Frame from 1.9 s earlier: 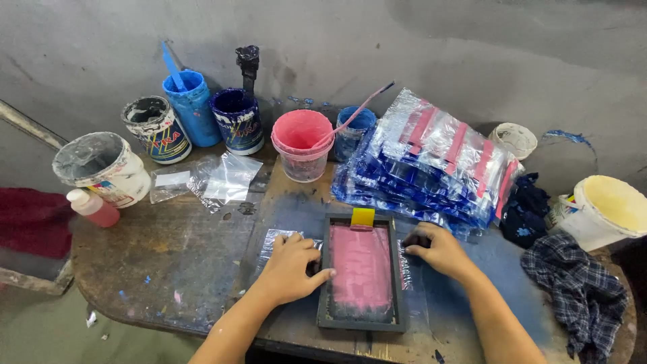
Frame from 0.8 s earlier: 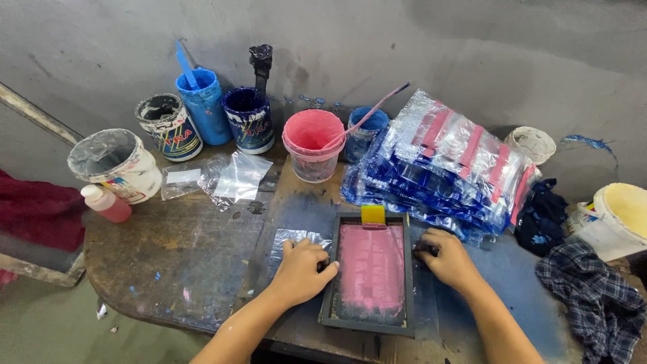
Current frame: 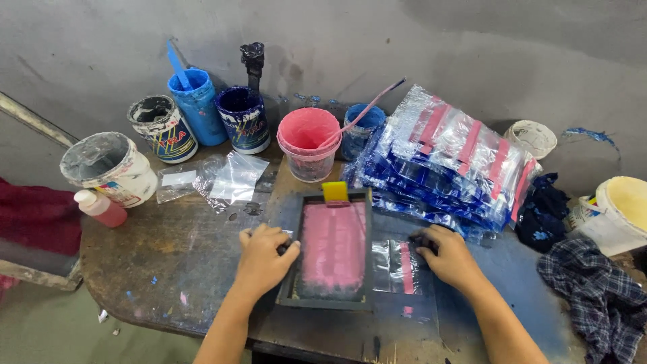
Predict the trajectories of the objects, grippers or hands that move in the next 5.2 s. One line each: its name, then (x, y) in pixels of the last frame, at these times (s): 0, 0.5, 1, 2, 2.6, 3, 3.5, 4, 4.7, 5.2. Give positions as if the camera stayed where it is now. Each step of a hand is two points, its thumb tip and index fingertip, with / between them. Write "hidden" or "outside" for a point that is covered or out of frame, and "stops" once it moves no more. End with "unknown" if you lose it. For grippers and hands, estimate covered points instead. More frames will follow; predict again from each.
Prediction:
small black screen-printing frame with pink mesh: (331, 249) (321, 250) (334, 256) (337, 261) (336, 261) (339, 266) (337, 261) (330, 254) (337, 263) (339, 263)
left hand: (297, 244)/(287, 255) (284, 243)/(275, 261) (302, 250)/(291, 258) (304, 253)/(292, 263) (303, 253)/(292, 263) (306, 254)/(294, 263) (302, 252)/(292, 262) (296, 247)/(283, 263) (303, 253)/(292, 263) (306, 254)/(293, 262)
right hand: (416, 248)/(413, 238) (420, 244)/(416, 242) (432, 238)/(421, 230) (409, 257)/(389, 244) (405, 261)/(382, 243) (403, 263)/(380, 246) (404, 259)/(389, 249) (404, 256)/(393, 249) (401, 258)/(382, 245) (398, 260)/(383, 246)

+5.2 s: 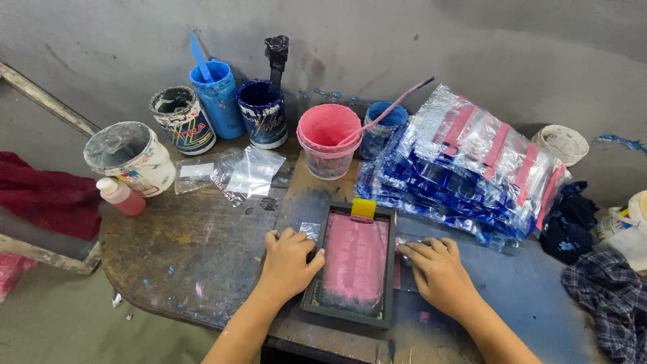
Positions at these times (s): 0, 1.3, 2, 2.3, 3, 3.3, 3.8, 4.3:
small yellow squeegee: (363, 208) (363, 208) (363, 208) (363, 208) (363, 208) (363, 208) (357, 213) (345, 241)
left hand: (321, 252)/(307, 260) (320, 251)/(304, 265) (323, 251)/(307, 264) (306, 244)/(303, 228) (304, 245)/(305, 227) (311, 242)/(310, 221) (323, 271)/(325, 219) (317, 284)/(327, 220)
right hand: (414, 263)/(399, 248) (409, 266)/(402, 242) (409, 266)/(400, 240) (409, 268)/(398, 249) (405, 283)/(385, 281) (412, 266)/(398, 254) (375, 204)/(371, 196) (364, 253)/(361, 241)

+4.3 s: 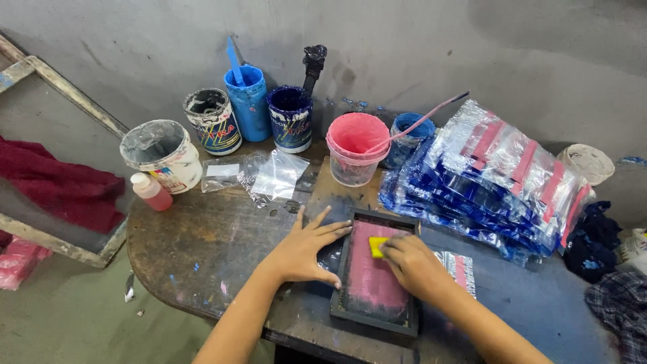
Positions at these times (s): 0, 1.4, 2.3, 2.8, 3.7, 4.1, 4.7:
small yellow squeegee: (379, 247) (384, 268) (373, 253) (374, 290) (382, 300) (373, 222) (362, 299)
left hand: (341, 289)/(352, 226) (343, 290)/(352, 230) (342, 289)/(351, 230) (343, 287)/(350, 231) (351, 290)/(348, 232) (350, 290)/(344, 249) (344, 308)/(348, 241)
right hand: (384, 261)/(381, 249) (406, 277)/(385, 269) (389, 261)/(374, 258) (399, 305)/(372, 288) (401, 307)/(383, 296) (382, 227)/(374, 221) (385, 306)/(364, 292)

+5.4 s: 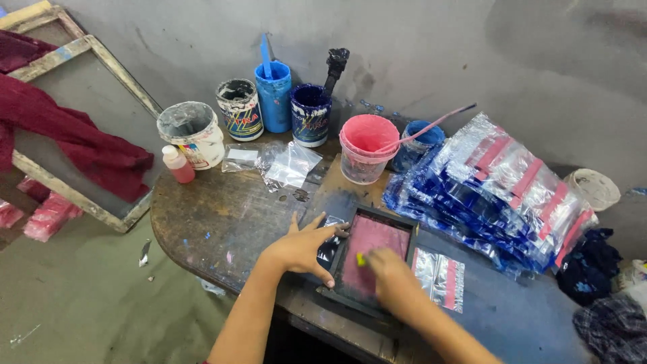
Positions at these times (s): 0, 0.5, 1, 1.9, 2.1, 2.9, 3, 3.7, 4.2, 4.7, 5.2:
small yellow squeegee: (362, 259) (387, 234) (384, 235) (373, 226) (363, 261) (362, 238) (355, 265) (372, 238) (381, 262) (380, 266) (386, 238)
left hand: (332, 291)/(348, 233) (353, 235)/(348, 223) (376, 212)/(368, 220) (371, 209)/(372, 205) (370, 208)/(371, 202) (366, 207)/(366, 215) (365, 206)/(365, 213) (373, 218)/(371, 211) (365, 215)/(365, 213) (367, 217)/(366, 212) (366, 210)/(368, 213)
right hand: (378, 276)/(361, 254) (398, 241)/(392, 235) (394, 240)/(384, 233) (392, 238)/(371, 225) (392, 272)/(361, 255) (379, 244)/(360, 239) (375, 273)/(353, 261) (397, 252)/(373, 237) (406, 272)/(382, 263) (402, 279)/(381, 265) (397, 248)/(387, 238)

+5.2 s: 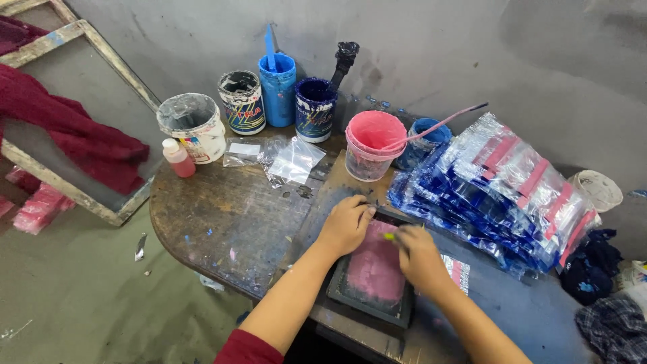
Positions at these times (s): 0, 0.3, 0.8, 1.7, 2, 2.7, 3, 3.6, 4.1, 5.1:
small yellow squeegee: (389, 237) (379, 234) (376, 260) (372, 267) (384, 228) (395, 229) (383, 268) (385, 227) (363, 284) (367, 273)
right hand: (401, 247)/(390, 237) (400, 248)/(378, 230) (395, 270)/(376, 261) (395, 275)/(372, 267) (401, 239)/(384, 227) (402, 236)/(397, 229) (404, 282)/(386, 264) (398, 234)/(385, 224) (384, 301)/(365, 278) (389, 283)/(365, 270)

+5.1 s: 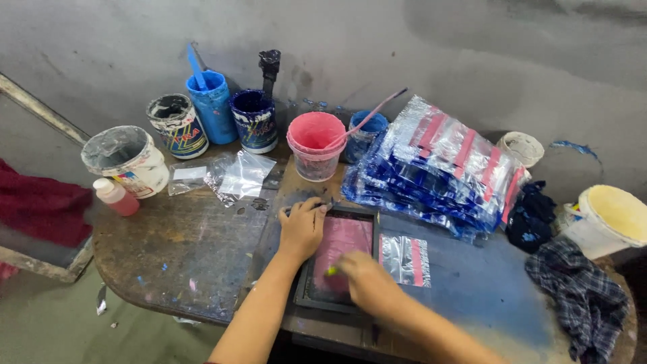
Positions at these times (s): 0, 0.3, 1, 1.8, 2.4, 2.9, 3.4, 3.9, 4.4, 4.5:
small yellow squeegee: (333, 271) (356, 225) (357, 223) (353, 240) (333, 279) (357, 228) (350, 264) (346, 214) stops
clear plastic bag with pink stripes: (390, 258) (390, 258) (390, 258) (390, 258) (390, 258) (390, 258) (390, 258) (390, 258) (413, 263) (414, 265)
left hand: (321, 208)/(327, 208) (322, 208)/(327, 209) (325, 205)/(326, 213) (325, 206)/(325, 214) (322, 209)/(328, 209) (323, 209)/(327, 209) (324, 209)/(329, 209) (322, 207)/(317, 205) (315, 246)/(295, 260) (313, 245)/(294, 259)
right hand: (355, 275)/(330, 268) (370, 235)/(356, 221) (363, 228)/(357, 226) (366, 247)/(359, 243) (356, 287)/(332, 273) (370, 233)/(358, 231) (365, 266)/(361, 273) (352, 207)/(353, 204) (427, 243)/(421, 240) (424, 243)/(419, 242)

